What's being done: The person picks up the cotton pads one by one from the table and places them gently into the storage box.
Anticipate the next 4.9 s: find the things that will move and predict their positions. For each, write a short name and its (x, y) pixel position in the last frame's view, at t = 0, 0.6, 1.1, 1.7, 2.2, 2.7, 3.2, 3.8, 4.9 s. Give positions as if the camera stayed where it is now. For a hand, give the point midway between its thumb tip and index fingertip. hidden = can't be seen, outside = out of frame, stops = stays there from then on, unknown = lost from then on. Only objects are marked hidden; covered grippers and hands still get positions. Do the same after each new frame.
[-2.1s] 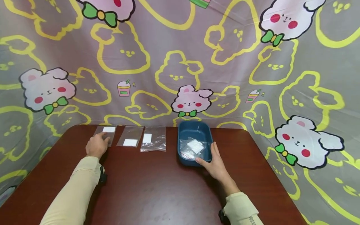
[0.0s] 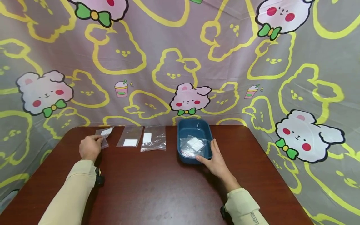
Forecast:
cotton pad in clear plastic bag: (103, 136) (104, 137) (110, 141) (127, 144) (145, 144) (165, 140) (184, 133) (196, 131) (190, 140)
left hand: (101, 137) (99, 137) (105, 142) (123, 147) (142, 147) (162, 142) (183, 133) (195, 131) (186, 131)

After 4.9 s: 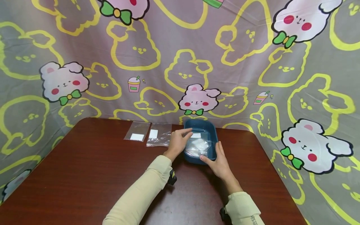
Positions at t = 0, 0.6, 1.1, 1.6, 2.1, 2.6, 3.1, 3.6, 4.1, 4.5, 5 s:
cotton pad in larger clear plastic bag: (160, 135) (160, 135) (162, 133) (162, 133) (162, 132) (162, 132) (160, 130) (160, 130) (162, 133) (164, 135) (170, 135)
left hand: (193, 130) (172, 130) (165, 135) (164, 136) (164, 136) (163, 135) (162, 132) (160, 130) (160, 132) (161, 134) (168, 134)

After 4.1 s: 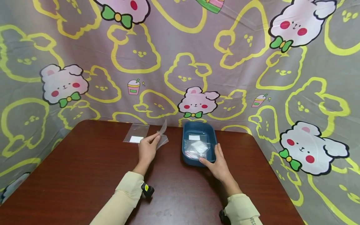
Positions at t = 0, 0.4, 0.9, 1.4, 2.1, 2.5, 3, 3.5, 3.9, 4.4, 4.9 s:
cotton pad in larger clear plastic bag: (161, 135) (163, 137) (170, 137) (188, 136) (203, 137) (204, 138) (203, 139) (199, 144) stops
left hand: (159, 134) (161, 136) (167, 136) (187, 134) (201, 134) (201, 135) (201, 136) (197, 136) (191, 135) (170, 132) (148, 127)

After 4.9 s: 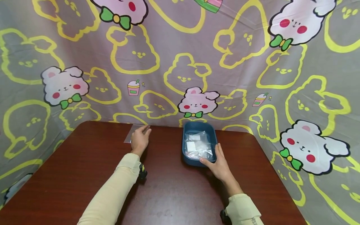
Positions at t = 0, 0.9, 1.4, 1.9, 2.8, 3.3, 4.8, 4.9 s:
cotton pad in clear plastic bag: (136, 131) (138, 133) (138, 133) (139, 133) (139, 133) (140, 131) (153, 128) (156, 128)
left hand: (148, 127) (141, 134) (141, 136) (141, 137) (140, 137) (140, 133) (152, 132) (154, 132)

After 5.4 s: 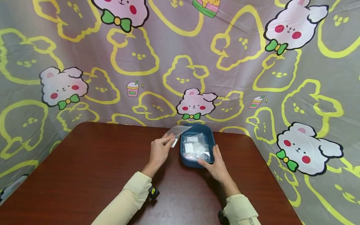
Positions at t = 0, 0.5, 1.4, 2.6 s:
cotton pad in clear plastic bag: (176, 133) (198, 134) (200, 137) (196, 146)
left hand: (175, 137) (197, 138) (201, 139) (184, 141)

